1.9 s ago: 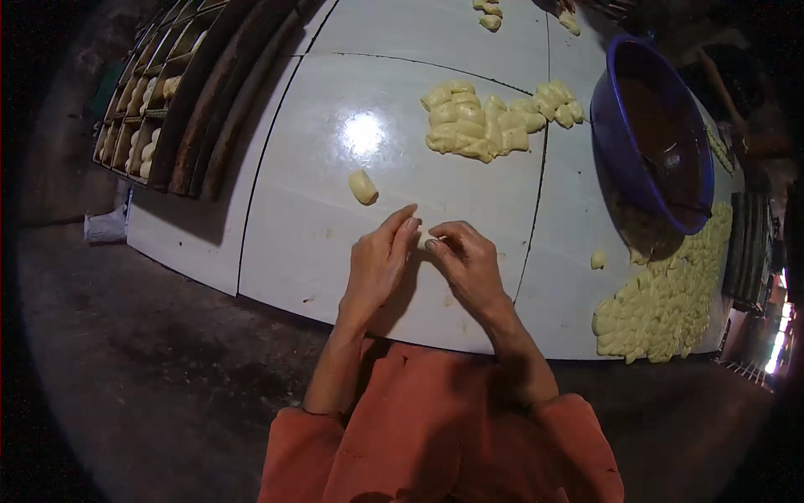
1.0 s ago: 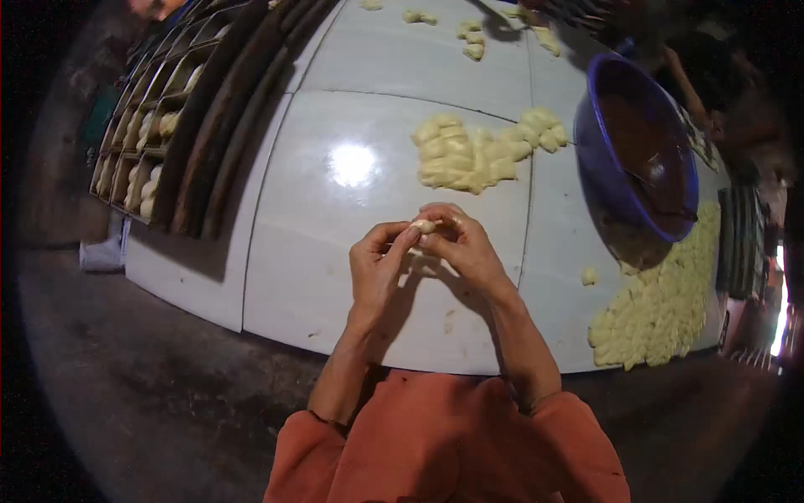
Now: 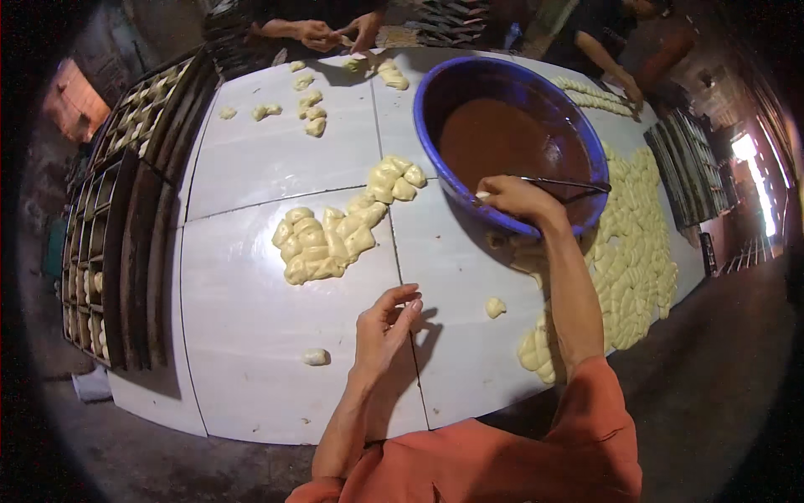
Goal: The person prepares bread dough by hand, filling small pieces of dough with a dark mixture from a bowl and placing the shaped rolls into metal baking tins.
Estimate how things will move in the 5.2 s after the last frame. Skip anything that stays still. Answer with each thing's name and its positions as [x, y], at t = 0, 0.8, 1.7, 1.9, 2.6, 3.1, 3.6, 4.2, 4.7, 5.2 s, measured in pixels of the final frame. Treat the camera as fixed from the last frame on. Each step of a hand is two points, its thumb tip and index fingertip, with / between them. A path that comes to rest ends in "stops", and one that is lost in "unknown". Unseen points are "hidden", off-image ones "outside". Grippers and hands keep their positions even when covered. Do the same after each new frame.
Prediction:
small filled dough roll: [485, 197] [374, 301] [330, 320] [329, 327] [312, 346] stops
small filled dough roll: hidden hidden hidden hidden hidden hidden [381, 248] [382, 259] [387, 253] [405, 296]
left hand: [417, 299]/[414, 282] [354, 292]/[359, 283] [320, 318]/[328, 307] [317, 324]/[320, 311] [301, 332]/[310, 328] [305, 343]/[306, 333] [342, 240]/[350, 223] [340, 239]/[343, 225] [356, 260]/[369, 221] [363, 259]/[378, 241]
right hand: [485, 192]/[489, 190] [370, 312]/[373, 278] [336, 335]/[328, 316] [321, 332]/[321, 317] [311, 340]/[311, 331] [333, 311]/[336, 307] [379, 243]/[384, 238] [373, 263]/[382, 246] [375, 254]/[385, 244] [407, 290]/[405, 283]

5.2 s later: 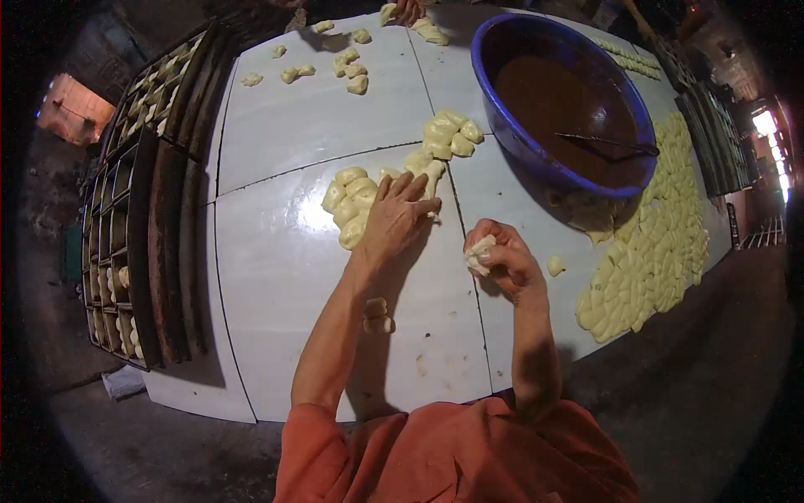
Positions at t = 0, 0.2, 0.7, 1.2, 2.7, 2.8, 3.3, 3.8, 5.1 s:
small filled dough roll: [479, 254] [489, 236] [526, 246] [577, 161] [469, 250] [450, 255] [416, 266] [416, 273] [383, 292]
left hand: [422, 218]/[438, 199] [446, 242]/[447, 196] [520, 254]/[497, 211] [546, 260]/[533, 224] [440, 250]/[451, 245] [423, 255]/[429, 249] [403, 247]/[402, 235] [406, 271]/[408, 257] [396, 299]/[356, 279]
right hand: [482, 248]/[477, 241] [505, 235]/[488, 215] [520, 250]/[530, 235] [588, 146]/[584, 148] [489, 222]/[485, 218] [460, 253]/[457, 231] [414, 255]/[409, 251] [413, 282]/[418, 272] [379, 281]/[378, 273]

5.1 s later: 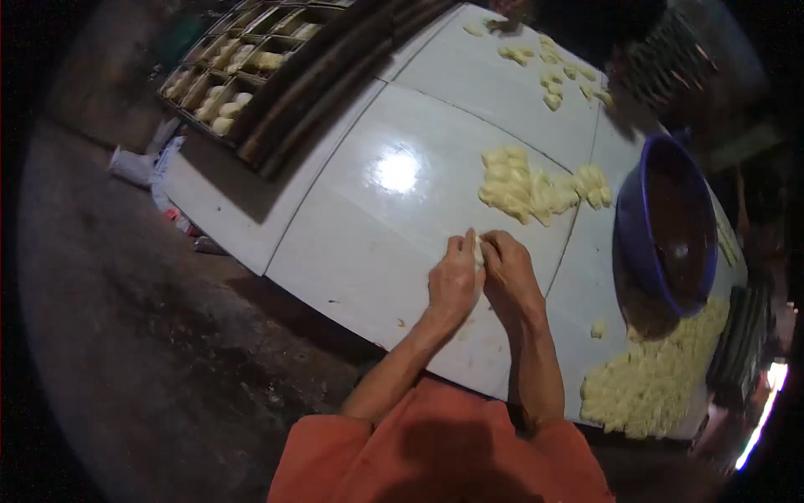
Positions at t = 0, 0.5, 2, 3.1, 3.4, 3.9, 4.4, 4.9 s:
small filled dough roll: [479, 253] [384, 172] hidden hidden hidden hidden hidden hidden
flat clump of dough pieces: [651, 321] [651, 321] [651, 321] [646, 336] [525, 247] [419, 215] [430, 228] [436, 221]
small filled dough roll: hidden hidden hidden hidden hidden hidden [476, 267] [473, 244]
left hand: [480, 267]/[466, 228] [386, 183]/[371, 159] [216, 51]/[225, 18] [628, 321]/[629, 303] [473, 233]/[459, 213] [398, 221]/[412, 202] [428, 219]/[439, 205] [433, 231]/[444, 199]
right hand: [489, 241]/[486, 237] [435, 179]/[438, 165] [531, 323]/[530, 321] [622, 335]/[624, 335] [514, 265]/[519, 233] [437, 233]/[456, 231] [479, 269]/[491, 263] [456, 240]/[467, 231]

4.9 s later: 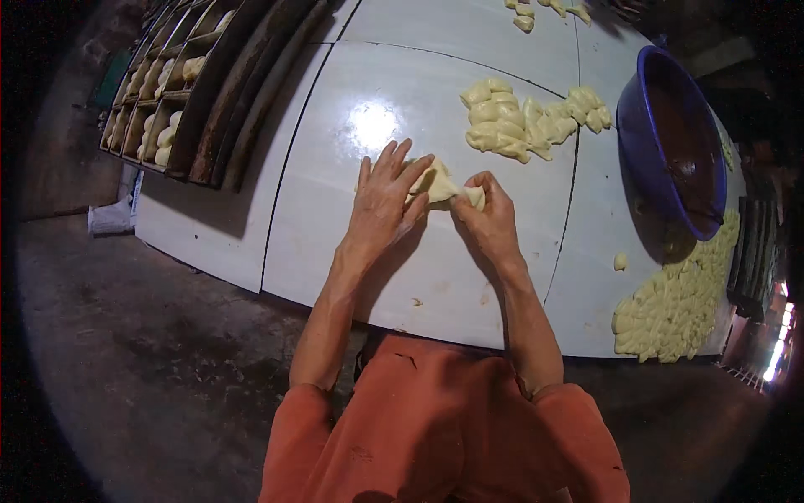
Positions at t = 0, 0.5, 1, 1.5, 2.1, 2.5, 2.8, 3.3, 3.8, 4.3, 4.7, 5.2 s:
flat clump of dough pieces: [425, 185] [376, 192] [393, 193] [393, 193] [393, 193] [393, 193] [393, 193] [393, 193] [393, 193] [393, 193] [393, 193] [403, 202]
small filled dough roll: [471, 197] [471, 199] [512, 209] [583, 216] [666, 175] [676, 176] [594, 199] [480, 191] [480, 202] [490, 229] [483, 242] [483, 245]
left hand: [424, 194]/[428, 156] [440, 200]/[449, 179] [512, 220]/[499, 187] [599, 224]/[583, 172] [573, 217]/[569, 195] [578, 225]/[571, 209] [579, 191]/[586, 189] [473, 193]/[466, 178] [473, 197]/[472, 187] [490, 225]/[490, 212] [428, 199]/[419, 180] [394, 168]/[402, 148]
right hand: [452, 198]/[461, 184] [458, 204]/[461, 201] [523, 207]/[511, 192] [581, 215]/[585, 195] [672, 161]/[668, 159] [676, 156]/[670, 158] [615, 174]/[609, 168] [484, 207]/[487, 187] [479, 221]/[486, 195] [490, 209]/[501, 212] [479, 237]/[486, 222] [449, 171]/[449, 166]

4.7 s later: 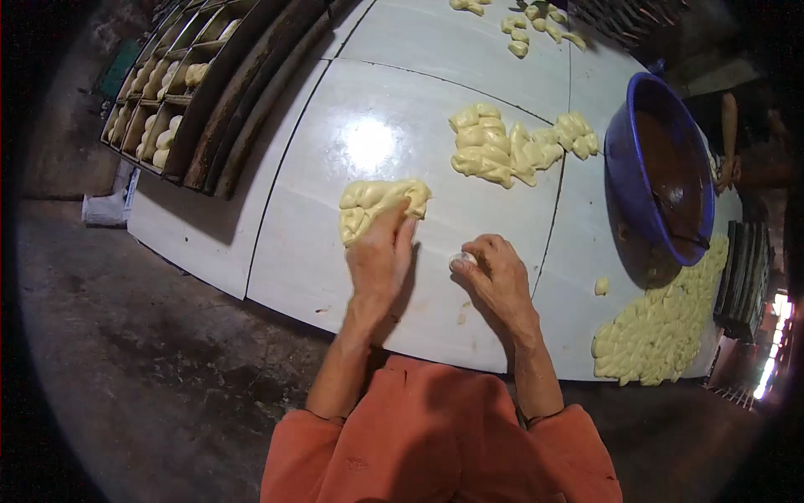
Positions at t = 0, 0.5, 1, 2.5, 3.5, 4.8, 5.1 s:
flat clump of dough pieces: [378, 206] [389, 219] [387, 229] [362, 204] [373, 210] stops
small filled dough roll: hidden [427, 190] [424, 192] [461, 212] [588, 244] [595, 227] [529, 221]
left hand: [412, 217]/[405, 198] [381, 185]/[391, 166] [412, 198]/[415, 164] [430, 226]/[426, 218] [608, 269]/[603, 193] [581, 216]/[588, 218] [510, 211]/[513, 210]
right hand: [461, 256]/[469, 242] [435, 190]/[436, 186] [422, 190]/[421, 180] [448, 215]/[453, 200] [598, 240]/[600, 220] [617, 202]/[611, 199] [524, 231]/[538, 200]

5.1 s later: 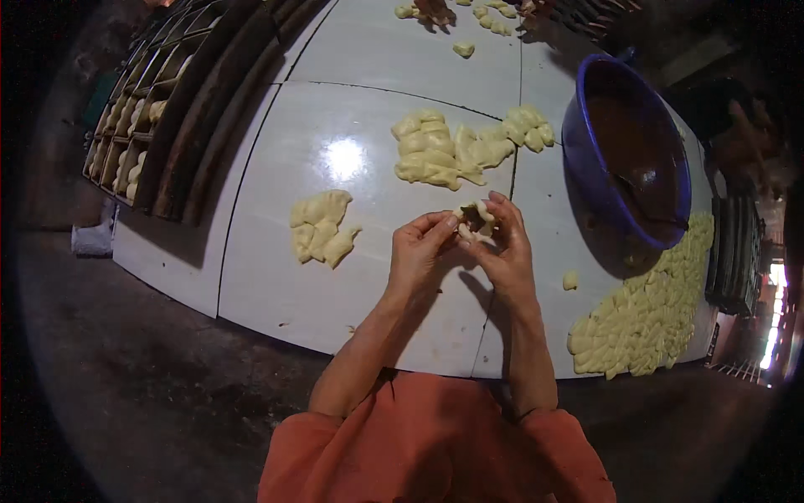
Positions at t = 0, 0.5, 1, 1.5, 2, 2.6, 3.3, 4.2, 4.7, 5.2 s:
small filled dough roll: [475, 223] [433, 230] [437, 238] [426, 240] [425, 253] [425, 253] hidden hidden hidden hidden
left hand: [453, 214]/[459, 213] [431, 200]/[433, 196] [432, 227]/[439, 218] [423, 222]/[432, 225] [403, 171]/[420, 177] [643, 259]/[655, 220] [644, 135]/[636, 125] [599, 120]/[621, 144] [549, 204]/[537, 170] [321, 233]/[309, 211]
right hand: [469, 233]/[483, 200] [441, 224]/[435, 210] [444, 224]/[456, 213] [437, 232]/[438, 224] [446, 235]/[444, 225] [538, 298]/[535, 297] [601, 242]/[628, 216] [598, 227]/[629, 193] [586, 260]/[586, 259] [339, 210]/[351, 188]

